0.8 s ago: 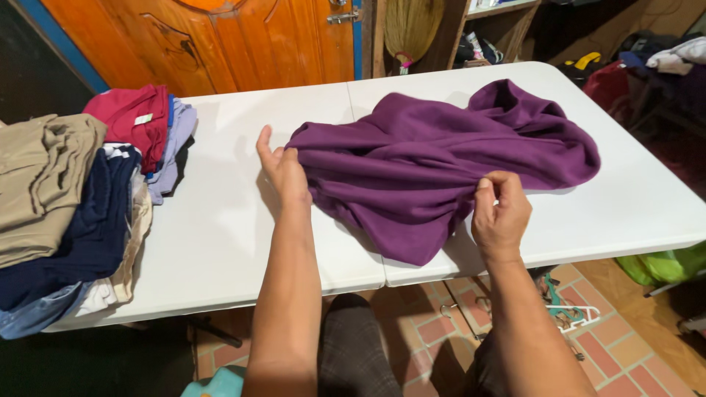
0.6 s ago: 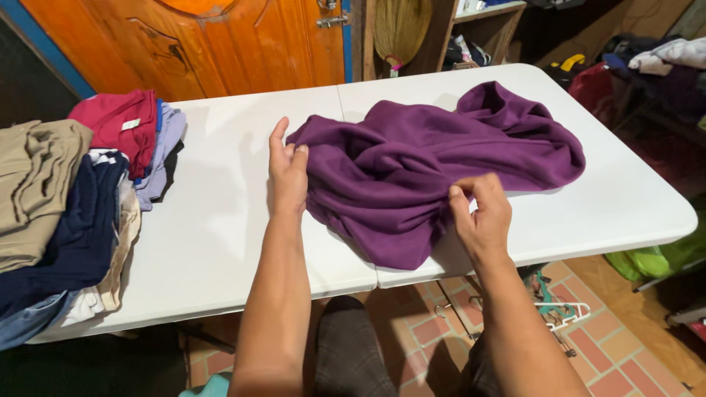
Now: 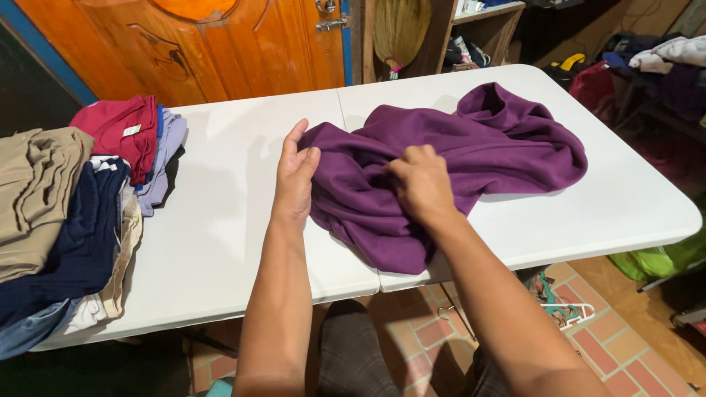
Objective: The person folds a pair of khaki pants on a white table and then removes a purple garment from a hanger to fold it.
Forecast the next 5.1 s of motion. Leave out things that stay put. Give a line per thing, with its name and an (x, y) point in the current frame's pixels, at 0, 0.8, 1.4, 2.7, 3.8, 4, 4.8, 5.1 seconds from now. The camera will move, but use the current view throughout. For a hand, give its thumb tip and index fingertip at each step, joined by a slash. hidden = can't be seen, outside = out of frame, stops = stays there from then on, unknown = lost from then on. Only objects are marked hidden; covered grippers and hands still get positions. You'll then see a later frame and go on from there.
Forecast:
purple garment: (441, 154) (440, 169) (431, 176) (456, 157) (414, 156) (415, 148) stops
left hand: (319, 150)/(305, 122) (307, 149)/(291, 124) (376, 172)/(364, 145) (417, 126)/(424, 94) (347, 70)/(340, 49) (355, 80)/(334, 50) (362, 113)/(338, 70) (376, 121)/(361, 72)
right hand: (395, 178)/(387, 169) (484, 128)/(484, 119) (464, 180)/(468, 157) (410, 213)/(411, 170) (421, 125)/(418, 125) (426, 104)/(425, 104) (432, 103)/(433, 101) (424, 97)/(417, 82)

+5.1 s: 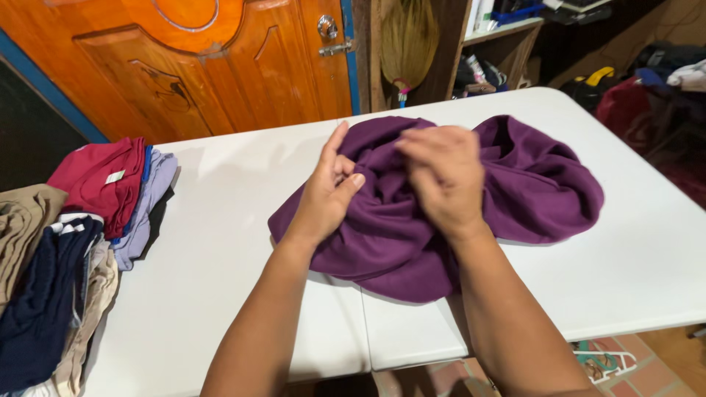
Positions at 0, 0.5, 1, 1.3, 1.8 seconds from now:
purple garment: (406, 207) (415, 204) (410, 216) (410, 214) (390, 208)
left hand: (362, 181)/(344, 126) (307, 153)/(289, 115) (366, 194)/(360, 129) (364, 187)/(359, 129) (284, 145)/(245, 111)
right hand: (414, 161)/(404, 147) (418, 153)/(414, 147) (402, 161)/(401, 155) (406, 162)/(406, 146) (395, 186)/(398, 146)

